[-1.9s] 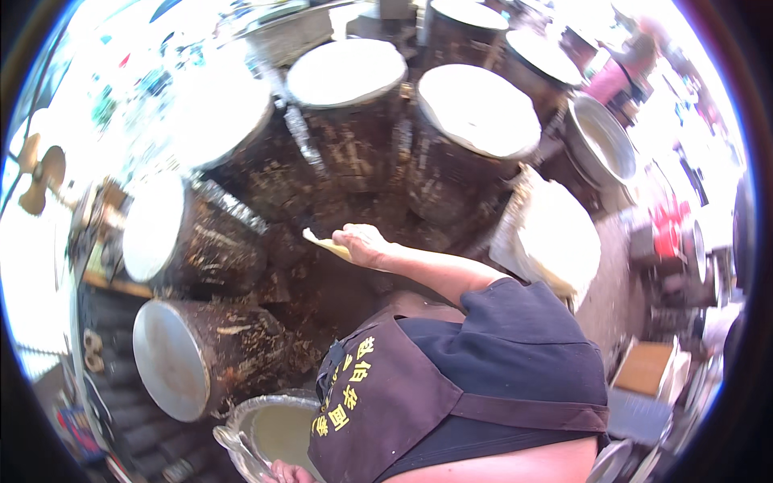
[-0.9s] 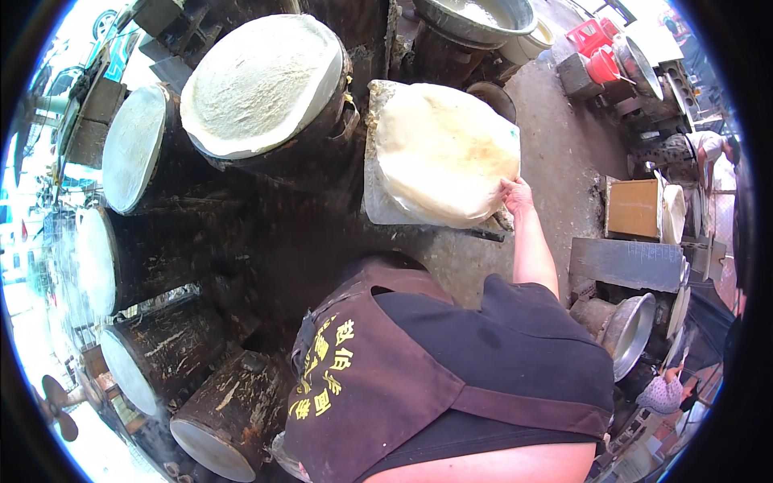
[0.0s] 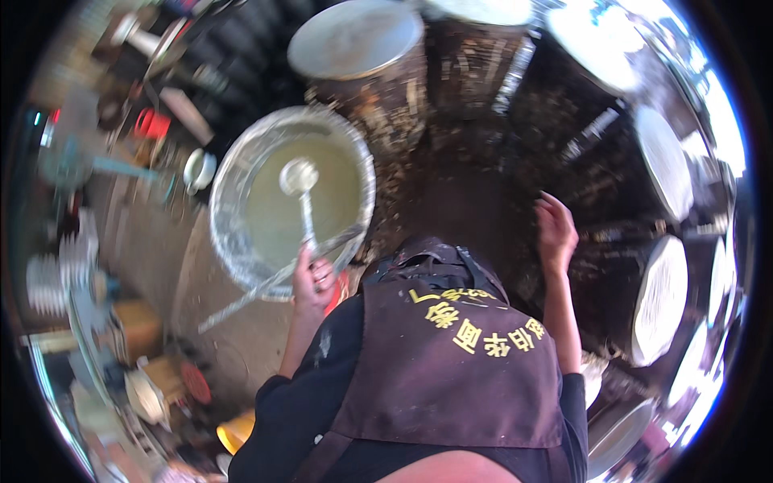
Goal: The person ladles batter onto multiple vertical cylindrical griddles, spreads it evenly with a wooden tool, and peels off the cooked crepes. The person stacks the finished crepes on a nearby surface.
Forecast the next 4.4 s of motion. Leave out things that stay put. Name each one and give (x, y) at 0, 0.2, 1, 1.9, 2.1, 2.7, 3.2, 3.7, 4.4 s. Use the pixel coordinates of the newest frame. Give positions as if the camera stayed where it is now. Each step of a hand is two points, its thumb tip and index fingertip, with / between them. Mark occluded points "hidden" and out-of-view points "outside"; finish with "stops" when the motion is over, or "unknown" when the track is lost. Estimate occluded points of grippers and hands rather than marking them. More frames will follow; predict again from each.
long-handled metal ladle: (304, 211) (306, 218) (316, 236) (326, 240) (327, 251) (348, 232) (219, 197) (291, 139) (363, 13)
long flat wooden spreader: (275, 280) (268, 295) (373, 160) (399, 186) (404, 182) (403, 221) (361, 156) (356, 104) (416, 24)
left hand: (303, 246)/(313, 247) (309, 261)/(318, 255) (317, 283)/(309, 261) (320, 295)/(312, 272) (313, 303)/(311, 276) (348, 284)/(356, 269) (274, 295)/(263, 265) (301, 209)/(295, 190) (371, 38)/(366, 39)
right hand: (544, 208)/(545, 194) (344, 255)/(330, 226) (417, 221)/(412, 204) (465, 247)/(456, 225) (473, 238)/(460, 215) (472, 248)/(456, 228) (455, 201)/(433, 178) (446, 166)/(431, 140) (456, 62)/(443, 39)

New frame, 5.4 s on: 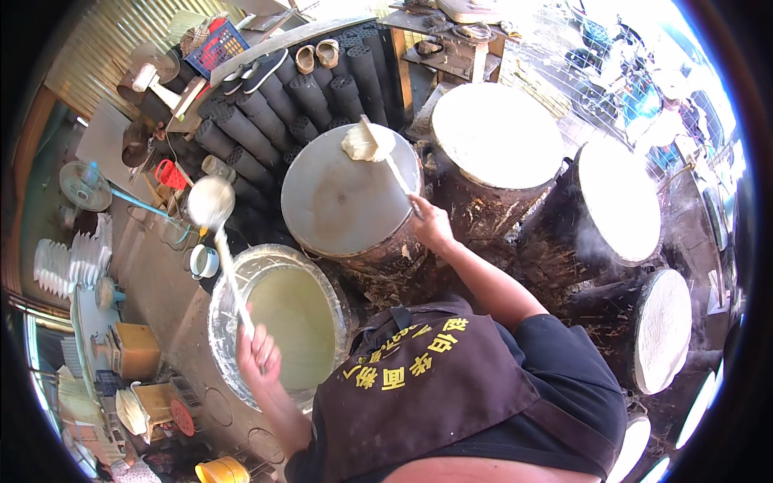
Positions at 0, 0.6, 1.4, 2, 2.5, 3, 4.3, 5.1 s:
long-handled metal ladle: (225, 251) (182, 329) (193, 325) (214, 302) (210, 319) (214, 323) (224, 332) (239, 312)
long flat wooden spreader: (390, 163) (363, 157) (368, 139) (322, 181) (329, 191) (333, 184) (347, 193) (378, 205)
left hand: (240, 330)/(247, 308) (220, 393)/(221, 368) (238, 392)/(238, 365) (258, 374)/(260, 346) (263, 387)/(263, 360) (270, 393)/(269, 365) (285, 402)/(283, 372) (291, 385)/(292, 355)
right hand: (413, 218)/(411, 198) (385, 202)/(378, 184) (398, 173)/(388, 161) (366, 194)/(353, 188) (391, 190)/(373, 187) (393, 169)/(378, 168) (393, 156)/(385, 158) (446, 164)/(439, 165)

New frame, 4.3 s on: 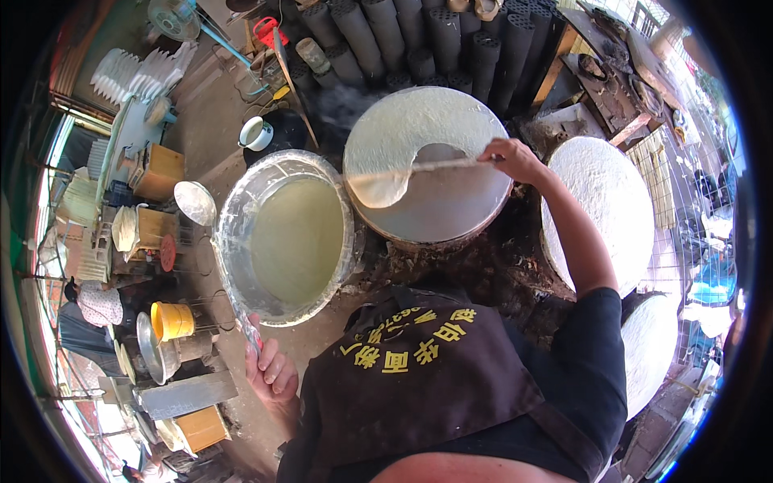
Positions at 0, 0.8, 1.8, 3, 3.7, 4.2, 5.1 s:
long-handled metal ladle: (220, 256) (241, 247) (230, 239) (247, 231) (274, 220) (314, 226) (319, 239)
long flat wooden spreader: (420, 167) (442, 200) (452, 222) (472, 160) (497, 144) (458, 144) (437, 164)
left hand: (243, 346)/(255, 318) (255, 337)/(270, 309) (220, 307)/(239, 286) (234, 326)/(253, 296) (248, 319)/(272, 293) (272, 327)/(298, 298) (281, 344)/(308, 315)
right hand: (489, 162)/(480, 158) (533, 210)/(526, 206) (455, 294)/(462, 272) (504, 226)/(502, 207) (502, 209)/(503, 187) (473, 209)/(467, 183) (474, 220)/(458, 196)

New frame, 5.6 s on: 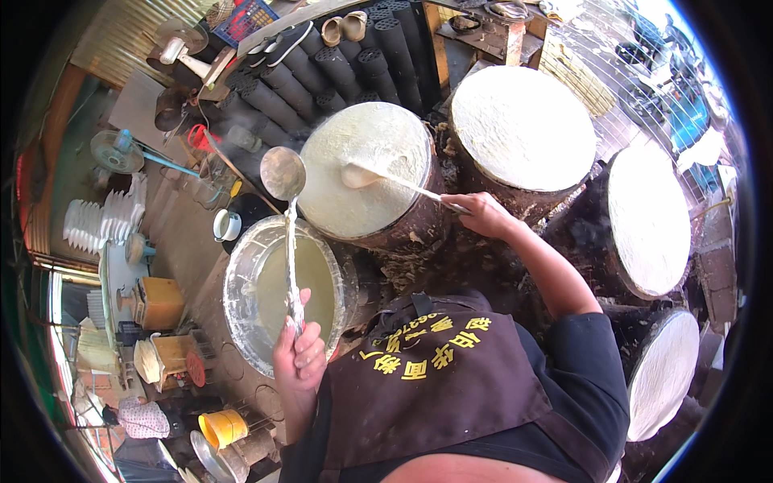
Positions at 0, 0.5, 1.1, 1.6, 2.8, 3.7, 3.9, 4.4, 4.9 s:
long-handled metal ladle: (291, 235) (316, 197) (283, 237) (298, 269) (434, 297) (557, 369) (567, 368) (568, 396) (524, 442)
long flat wooden spreader: (408, 185) (416, 195) (407, 201) (412, 148) (337, 276) (475, 381) (497, 375) (495, 392) (466, 412)
left hand: (286, 321)/(305, 295) (323, 236)/(323, 227) (275, 297)/(291, 281) (281, 335)/(299, 313) (367, 310)/(386, 310) (490, 374)/(490, 391) (513, 370)/(514, 379) (510, 397)/(527, 386) (471, 424)/(491, 414)
right hand: (462, 215)/(442, 196) (428, 266)/(430, 241) (439, 278)/(435, 252) (452, 204)/(440, 179) (397, 353)/(393, 331) outside outside unknown

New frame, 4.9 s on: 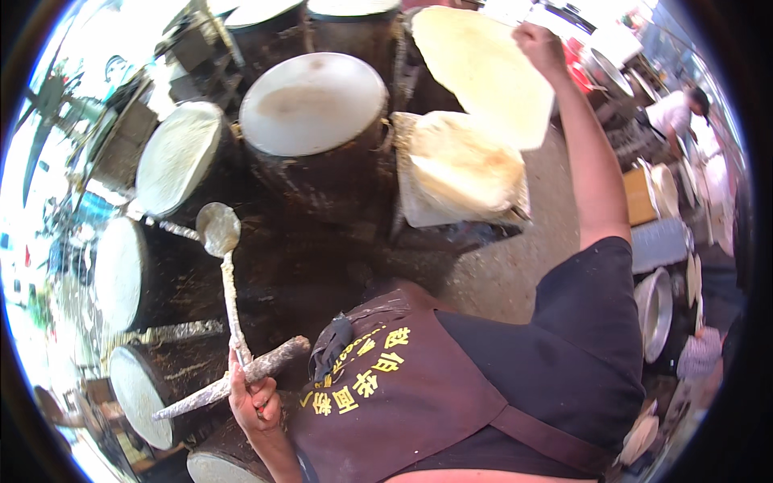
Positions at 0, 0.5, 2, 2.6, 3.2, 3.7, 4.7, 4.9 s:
long-handled metal ladle: (230, 287) (251, 269) (407, 462) (388, 461) (408, 462) outside (232, 420) (228, 330)
long flat wooden spreader: (232, 379) (259, 371) (332, 451) (344, 444) (381, 427) (387, 461) (260, 345) (264, 261)
round cooked crepe: (486, 75) (476, 158) hidden hidden hidden hidden (468, 164) (468, 164)
left hand: (233, 368)/(232, 346) (252, 360)/(253, 337) (446, 447)/(430, 457) (437, 454)/(416, 463) (455, 451)/(464, 450) outside (313, 461)/(281, 449) (276, 394)/(255, 370)
right hand: (512, 32)/(512, 32) (464, 205)/(462, 205) (378, 407)/(353, 416) (384, 402)/(362, 410) (390, 372)/(377, 392) (387, 404)/(375, 425) (330, 328)/(306, 323) (359, 278)/(334, 263)

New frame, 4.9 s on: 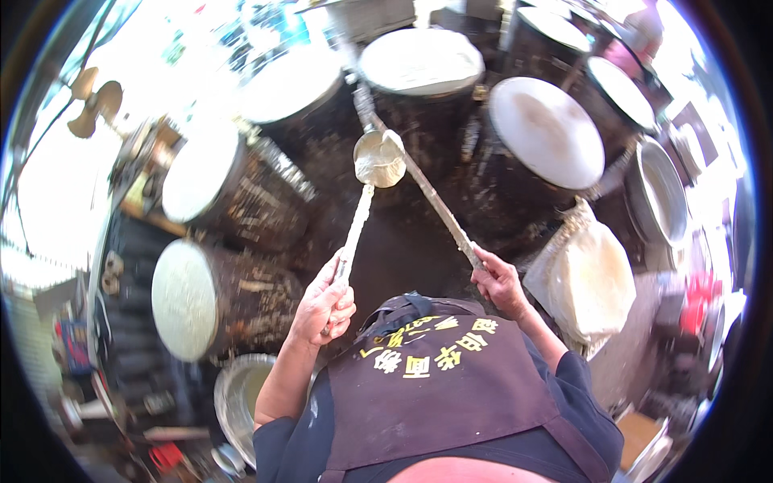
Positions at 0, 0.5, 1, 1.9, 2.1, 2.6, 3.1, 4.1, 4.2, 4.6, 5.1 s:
long-handled metal ladle: (364, 205) (574, 137) (585, 108) (492, 25) (473, 21) (442, 20) (453, 26) (465, 43) (463, 44) (450, 61) (452, 39)
long flat wooden spreader: (429, 193) (586, 190) (584, 182) (589, 184) (566, 152) (570, 136) (575, 154) (574, 122) (545, 119) (545, 119) (539, 128)
left hand: (343, 283)/(344, 251) (543, 160)/(546, 162) (535, 112)/(554, 98) (425, 57)/(447, 58) (396, 63)/(426, 66) (372, 71)/(399, 73) (391, 82)/(413, 82) (429, 97)/(444, 97) (426, 101)/(441, 102) (420, 113)/(435, 114) (426, 105)/(438, 104)
right hand: (476, 274)/(472, 247) (576, 264)/(591, 243) (556, 244)/(574, 229) (557, 211)/(572, 207) (546, 182)/(562, 175) (557, 172)/(568, 162) (570, 173)/(577, 161) (579, 171)/(581, 154) (562, 171)/(560, 152) (572, 175)/(567, 152) (575, 182)/(568, 163)

